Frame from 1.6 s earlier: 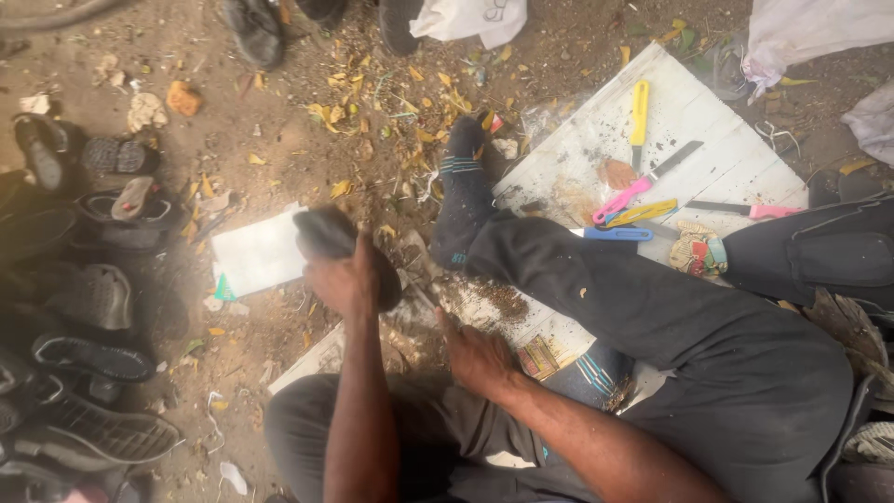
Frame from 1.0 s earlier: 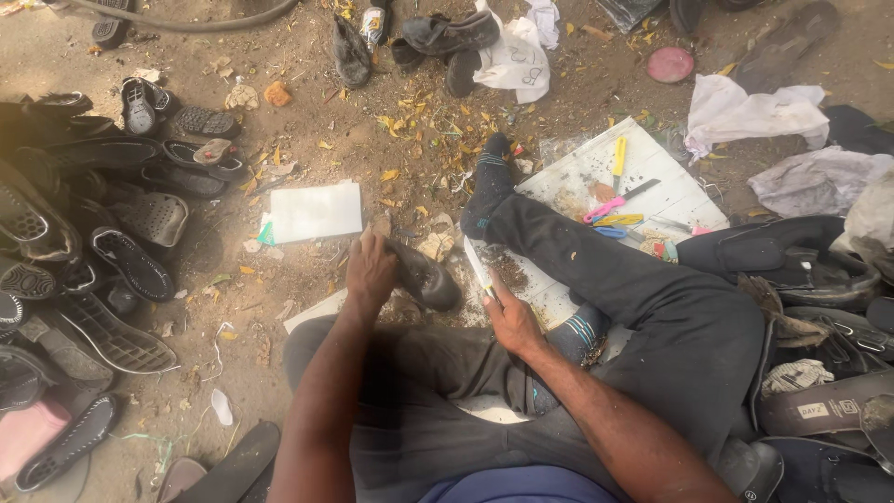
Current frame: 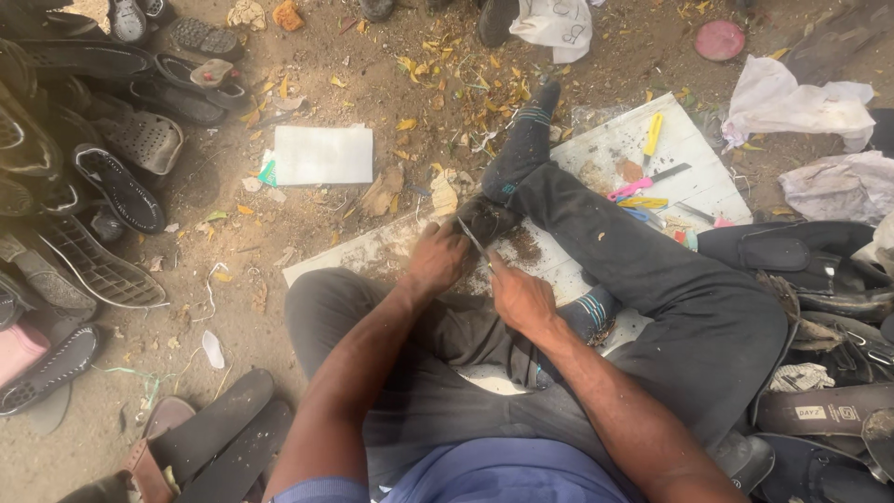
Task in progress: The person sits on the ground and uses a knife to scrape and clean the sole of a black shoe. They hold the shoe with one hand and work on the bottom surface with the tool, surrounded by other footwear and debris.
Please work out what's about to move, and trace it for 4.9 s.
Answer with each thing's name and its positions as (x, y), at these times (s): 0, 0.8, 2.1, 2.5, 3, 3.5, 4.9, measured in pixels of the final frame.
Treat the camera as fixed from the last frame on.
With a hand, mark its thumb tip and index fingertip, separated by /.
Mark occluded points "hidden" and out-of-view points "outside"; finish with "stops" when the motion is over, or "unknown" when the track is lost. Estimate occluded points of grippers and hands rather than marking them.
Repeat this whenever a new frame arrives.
yellow-handled knife: (479, 245) (470, 232) (463, 292) (463, 293) (456, 286) (509, 304) (524, 284)
black shoe: (479, 224) (480, 219) (487, 227) (490, 230) (494, 230) (508, 232) (532, 247)
left hand: (472, 261)/(461, 248) (464, 249)/(463, 245) (468, 239)/(470, 237) (467, 239)/(469, 239) (469, 241)/(470, 240) (495, 275)/(492, 274) (542, 239)/(542, 240)
right hand: (492, 278)/(493, 248) (481, 268)/(483, 239) (459, 306)/(464, 293) (454, 299)/(458, 289) (448, 288)/(443, 287) (502, 307)/(507, 292) (516, 296)/(516, 291)

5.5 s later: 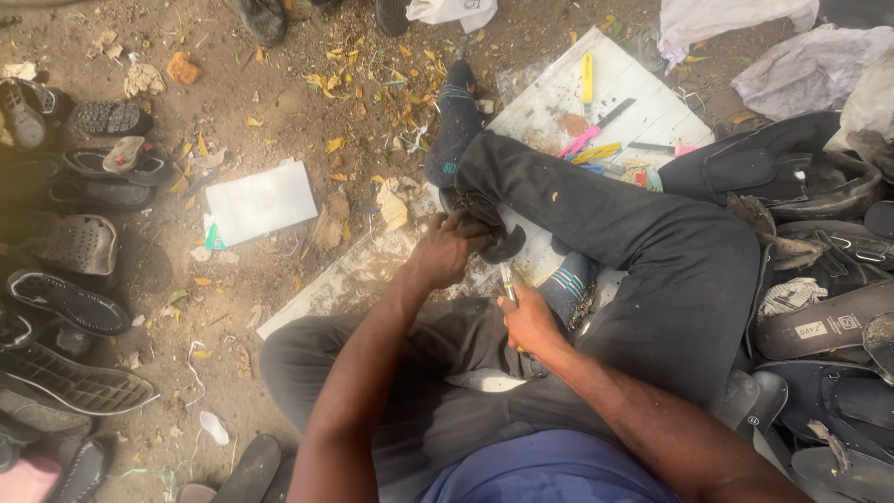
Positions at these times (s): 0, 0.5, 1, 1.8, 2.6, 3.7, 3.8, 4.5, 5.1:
yellow-handled knife: (510, 291) (491, 264) (476, 272) (456, 250) (477, 264) (489, 270) (490, 273) (483, 290) (478, 248)
black shoe: (482, 226) (428, 246) (417, 253) (427, 229) (432, 236) (423, 217) (424, 220) (441, 223) (422, 238)
left hand: (462, 253)/(487, 239) (466, 239)/(463, 236) (450, 225)/(446, 221) (426, 211)/(430, 207) (417, 195)/(423, 195) (460, 223)/(424, 227) (458, 225)/(426, 228) (434, 226)/(438, 235) (408, 240)/(384, 211)
right hand: (500, 303)/(508, 274) (486, 270)/(486, 258) (475, 278)/(474, 264) (455, 264)/(451, 246) (474, 273)/(469, 256) (487, 279)/(490, 273) (488, 282)/(491, 276) (481, 307)/(485, 288) (489, 280)/(491, 245)

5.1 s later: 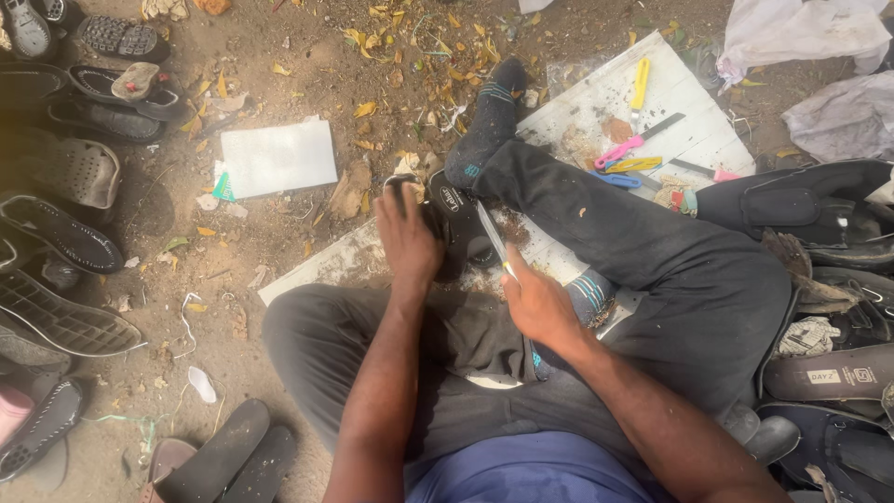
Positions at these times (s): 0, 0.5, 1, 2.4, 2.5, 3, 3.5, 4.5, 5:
yellow-handled knife: (496, 243) (446, 203) (458, 221) (501, 270) (511, 253) (480, 257) (515, 239) (525, 243) (456, 217)
black shoe: (436, 224) (418, 233) (425, 238) (405, 272) (396, 249) (413, 216) (405, 183) hidden hidden
black shoe sole with white stitching: (464, 219) (459, 216) (459, 216) (459, 216) (459, 216) (459, 216) (459, 216) (416, 232) hidden
left hand: (421, 224)/(400, 190) (430, 215)/(424, 215) (430, 210)/(431, 223) (384, 243)/(376, 240) (383, 220)/(363, 213) (431, 187)/(422, 187) (387, 156)/(388, 153) (396, 239)/(404, 240) (439, 52)/(423, 34)
right hand: (504, 278)/(509, 241) (460, 223)/(449, 194) (471, 241)/(461, 214) (518, 290)/(507, 261) (523, 276)/(517, 247) (494, 275)/(482, 250) (525, 261)/(521, 231) (521, 256)/(521, 224) (465, 234)/(460, 202)

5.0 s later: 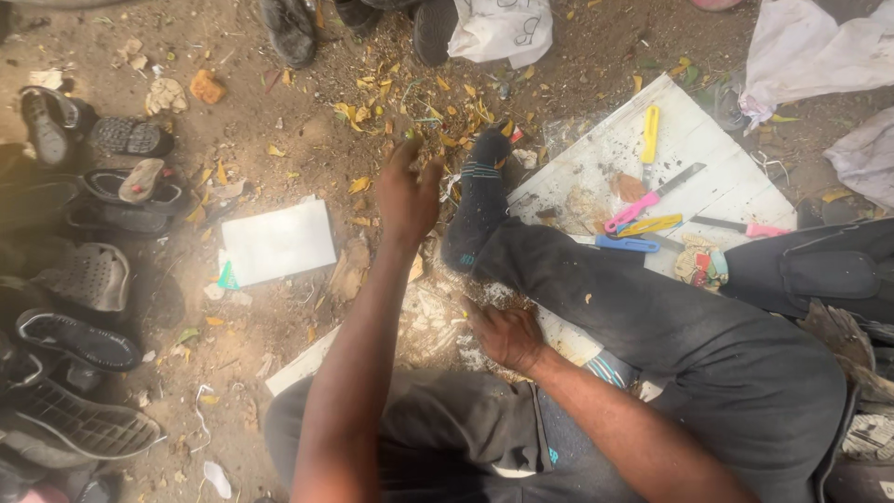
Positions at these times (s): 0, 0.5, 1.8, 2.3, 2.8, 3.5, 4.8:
yellow-handled knife: (462, 306) (463, 310) (454, 308) (478, 330) (491, 330) (466, 340) (456, 324)
dusty black strap shoe: hidden hidden (393, 239) (364, 293) (400, 310) (406, 337) (429, 301)
left hand: (431, 156)/(415, 137) outside (395, 256)/(362, 210) (384, 319)/(356, 310) (397, 318)/(387, 319) (425, 330)/(424, 327) (423, 311)/(419, 313)
right hand: (473, 322)/(465, 292) (471, 323)/(467, 290) (475, 326)/(470, 298) (487, 347)/(486, 319) (502, 366)/(506, 346) (480, 365)/(474, 337) (467, 346)/(468, 326)

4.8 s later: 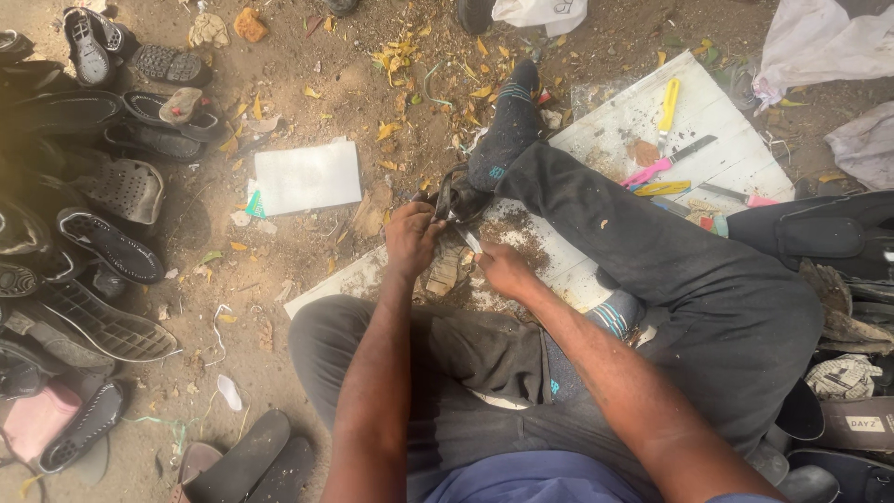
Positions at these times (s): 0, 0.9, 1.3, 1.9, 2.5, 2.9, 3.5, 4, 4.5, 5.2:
yellow-handled knife: (472, 242) (455, 252) (463, 255) (465, 271) (484, 279) (485, 298) (477, 296) (528, 287) (539, 291) (533, 277)
dusty black strap shoe: (451, 203) (453, 202) (454, 206) (463, 210) (473, 218) (480, 222) (481, 220) (481, 214) (482, 216) (455, 227)
left hand: (443, 221)/(439, 224) (445, 221)/(440, 224) (451, 229)/(444, 234) (461, 230)/(449, 244) (485, 235)/(474, 250) (486, 227)/(487, 242) (483, 237)/(475, 242) (531, 264)/(518, 261) (547, 259)/(536, 258) (535, 263)/(522, 263)
right hand: (482, 260)/(483, 247) (453, 254)/(453, 256) (464, 264)/(464, 262) (472, 275)/(464, 273) (486, 299)/(482, 302) (480, 304)/(480, 319) (476, 311)/(474, 292) (523, 290)/(517, 289) (535, 298)/(539, 309) (530, 279)/(526, 277)

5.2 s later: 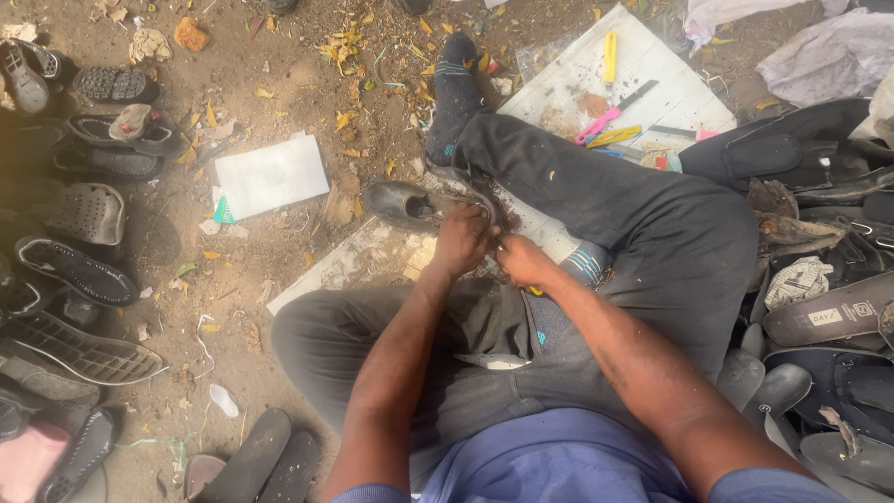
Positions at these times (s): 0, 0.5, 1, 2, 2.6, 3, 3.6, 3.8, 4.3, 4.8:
yellow-handled knife: (500, 247) (498, 235) (487, 226) (486, 250) (478, 228) (477, 224) (475, 242) (468, 225) (462, 233) (468, 247)
dusty black strap shoe: (416, 207) (410, 221) (396, 238) (397, 251) (403, 259) (405, 257) (393, 258) (396, 258) (391, 261) (384, 258)
left hand: (497, 231)/(486, 233) (489, 224)/(478, 223) (468, 207)/(457, 216) (467, 211)/(456, 224) (456, 208)/(452, 202) (459, 210)/(455, 208) (454, 208)/(453, 203) (449, 200)/(446, 197) (443, 200)/(444, 203) (434, 206)/(429, 204)
right hand: (497, 249)/(494, 248) (501, 246)/(500, 253) (489, 234)/(492, 232) (486, 260)/(490, 256) (482, 237)/(484, 235) (480, 239)/(482, 239) (475, 249)/(475, 249) (468, 231)/(471, 233) (462, 240)/(465, 248) (477, 263)/(481, 264)

